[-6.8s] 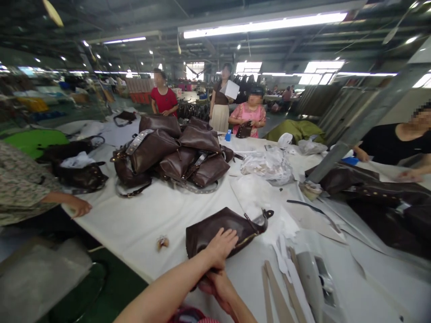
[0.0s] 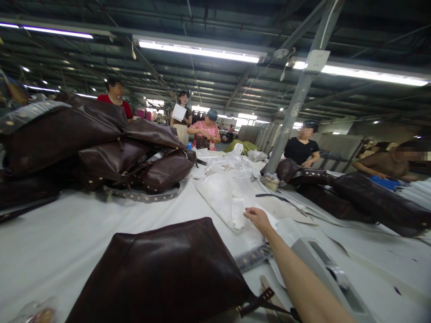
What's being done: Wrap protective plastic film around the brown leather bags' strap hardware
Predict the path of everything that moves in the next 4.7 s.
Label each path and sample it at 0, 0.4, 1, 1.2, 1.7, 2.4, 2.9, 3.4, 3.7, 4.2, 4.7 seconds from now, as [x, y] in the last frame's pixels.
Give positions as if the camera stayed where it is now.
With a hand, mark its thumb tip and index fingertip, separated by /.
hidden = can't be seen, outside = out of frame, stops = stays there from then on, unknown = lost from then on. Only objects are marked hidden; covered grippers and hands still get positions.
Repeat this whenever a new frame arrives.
brown leather bag with buckle strap: [162, 274] [162, 274] [162, 274] [162, 274] [161, 309] outside outside outside outside outside outside
small piece of translucent plastic film: [238, 214] [256, 230] outside outside hidden hidden hidden hidden hidden hidden hidden
right hand: [244, 214]/[247, 217] [265, 233]/[270, 241] outside outside/[248, 303] outside outside outside outside outside outside outside

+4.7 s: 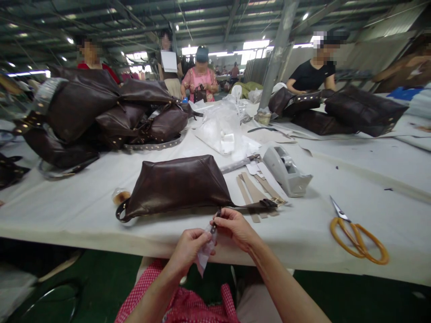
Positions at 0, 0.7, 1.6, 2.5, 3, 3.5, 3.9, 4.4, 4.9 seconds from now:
small piece of translucent plastic film: [205, 250] [212, 244] [218, 237] [209, 236] [209, 235] [209, 232] [210, 232] stops
left hand: [214, 233]/[214, 243] [219, 223]/[220, 229] [220, 217]/[216, 225] [217, 207]/[218, 217] [220, 215]/[221, 218] [223, 216]/[221, 218] [224, 212]/[222, 218] [222, 213]/[220, 217] [223, 210]/[219, 217]
right hand: [215, 220]/[219, 220] [217, 215]/[219, 221] [220, 210]/[230, 213] [218, 209]/[224, 213] [222, 210]/[225, 214] [220, 209]/[225, 212] [222, 208]/[226, 212] stops

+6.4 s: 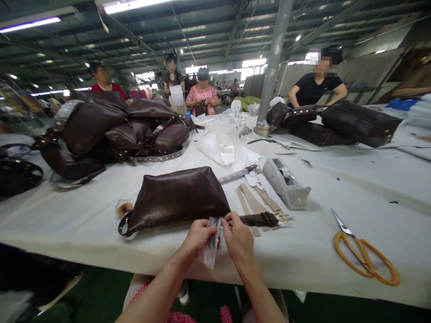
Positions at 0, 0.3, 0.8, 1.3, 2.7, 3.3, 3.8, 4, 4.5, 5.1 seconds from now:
small piece of translucent plastic film: [211, 244] [202, 254] [205, 246] [209, 237] [212, 229] [214, 227] [214, 230] [214, 229] [213, 231] [210, 243]
left hand: [222, 227]/[216, 231] [214, 238]/[209, 240] [208, 229]/[211, 233] [207, 227]/[210, 233] [213, 229]/[214, 235] [218, 229]/[216, 234] [219, 226]/[215, 232] [216, 227]/[213, 235] [213, 227]/[214, 233] [218, 225]/[215, 234]
right hand: [225, 218]/[225, 221] [230, 225]/[223, 218] [232, 227]/[220, 225] [210, 225]/[207, 224] [213, 223]/[215, 226] [219, 223]/[216, 228] [223, 220]/[219, 218] [229, 218]/[223, 217] [216, 226]/[217, 236] [219, 224]/[219, 231]

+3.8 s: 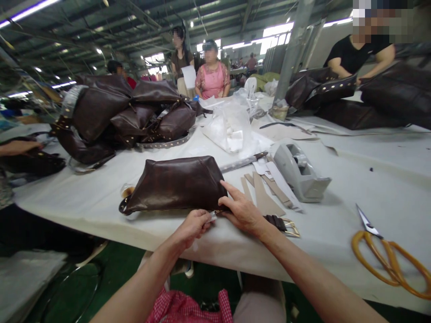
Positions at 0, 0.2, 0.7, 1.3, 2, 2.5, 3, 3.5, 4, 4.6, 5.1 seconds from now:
small piece of translucent plastic film: [211, 218] [211, 217] [211, 219] [207, 231] [207, 234] [210, 232] [209, 236] [212, 227] [214, 226] [214, 218] [213, 228]
left hand: [216, 215]/[212, 221] [213, 216]/[210, 223] [212, 215]/[212, 221] [216, 213]/[212, 222] [219, 215]/[216, 217] [219, 214]/[218, 214] [220, 213]/[217, 215] [221, 212]/[217, 216] [220, 213]/[216, 214] stops
right hand: [223, 209]/[219, 206] [228, 207]/[223, 206] [214, 214]/[215, 224] [217, 213]/[217, 220] [222, 219]/[222, 225] [213, 220]/[216, 227] [208, 245]/[208, 244] [207, 232]/[215, 230] [218, 231]/[220, 227] [217, 225]/[214, 212] [220, 216]/[218, 208]

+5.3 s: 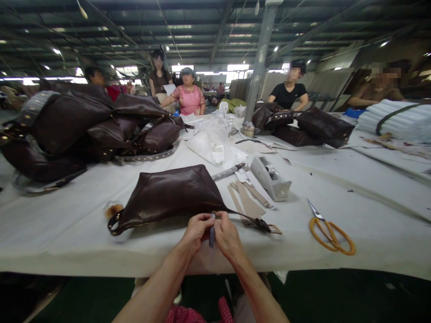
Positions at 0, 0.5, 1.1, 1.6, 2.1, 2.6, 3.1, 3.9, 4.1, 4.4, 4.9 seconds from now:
brown leather bag with buckle strap: [174, 193] [173, 194] [173, 194] [173, 195] [171, 197] [168, 200] [168, 200] [168, 199] [169, 198] [174, 199] [175, 198]
small piece of translucent plastic film: [212, 233] [213, 240] [214, 227] [208, 236] [203, 235] [201, 242] [202, 235] [203, 235] [207, 231] [213, 225] [208, 228]
piece of clear adhesive tape: hidden hidden hidden hidden hidden hidden hidden hidden [292, 205] [216, 224] [209, 227]
left hand: [219, 218]/[213, 219] [217, 219]/[213, 218] [217, 218]/[212, 218] [216, 219]/[212, 219] [212, 218]/[211, 220] [212, 219]/[212, 222] [212, 219]/[211, 225] [212, 219]/[208, 221] [212, 222]/[210, 223] [211, 226]/[212, 228] [208, 232]/[212, 235]
right hand: [218, 220]/[214, 216] [217, 219]/[214, 210] [214, 233]/[213, 237] [207, 234]/[205, 242] [237, 217]/[235, 222] [243, 226]/[239, 227] [271, 190]/[266, 192] unknown

